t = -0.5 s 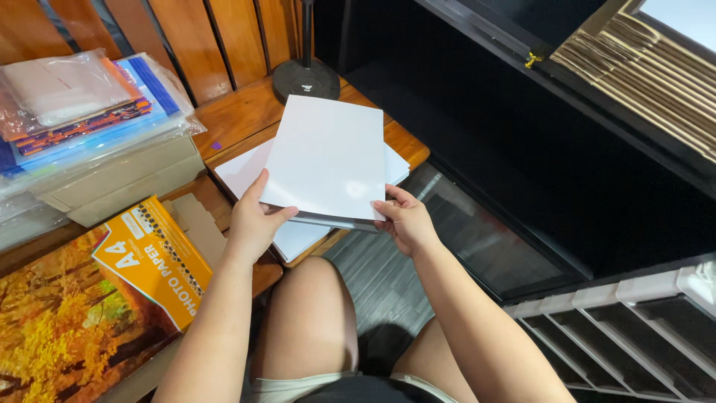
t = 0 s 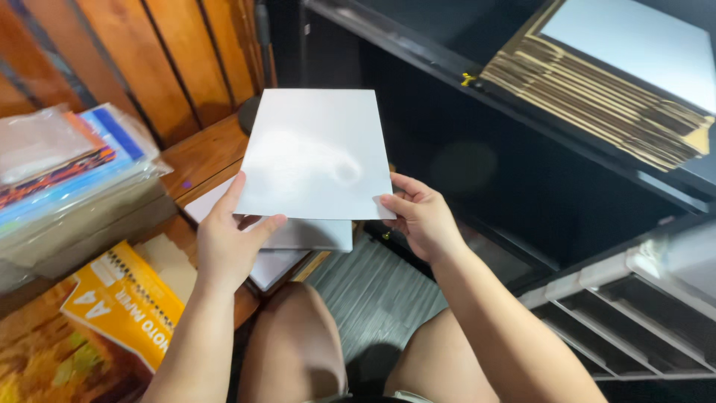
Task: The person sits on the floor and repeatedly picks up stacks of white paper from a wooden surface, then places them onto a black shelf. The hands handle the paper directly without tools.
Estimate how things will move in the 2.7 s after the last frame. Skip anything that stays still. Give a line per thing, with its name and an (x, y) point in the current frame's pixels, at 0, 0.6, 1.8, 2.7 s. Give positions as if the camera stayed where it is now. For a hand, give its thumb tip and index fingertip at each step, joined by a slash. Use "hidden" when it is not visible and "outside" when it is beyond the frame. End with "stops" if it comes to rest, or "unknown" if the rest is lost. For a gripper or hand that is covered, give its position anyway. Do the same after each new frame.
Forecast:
thin stack of glossy white paper: (318, 151) (526, 22) (669, 18) (653, 32)
left hand: (283, 219)/(237, 176) (454, 98)/(426, 30) (580, 43)/(572, 7) (577, 46)/(562, 17)
right hand: (379, 198)/(386, 177) (620, 112)/(627, 83) (710, 78)/outside (697, 88)/outside

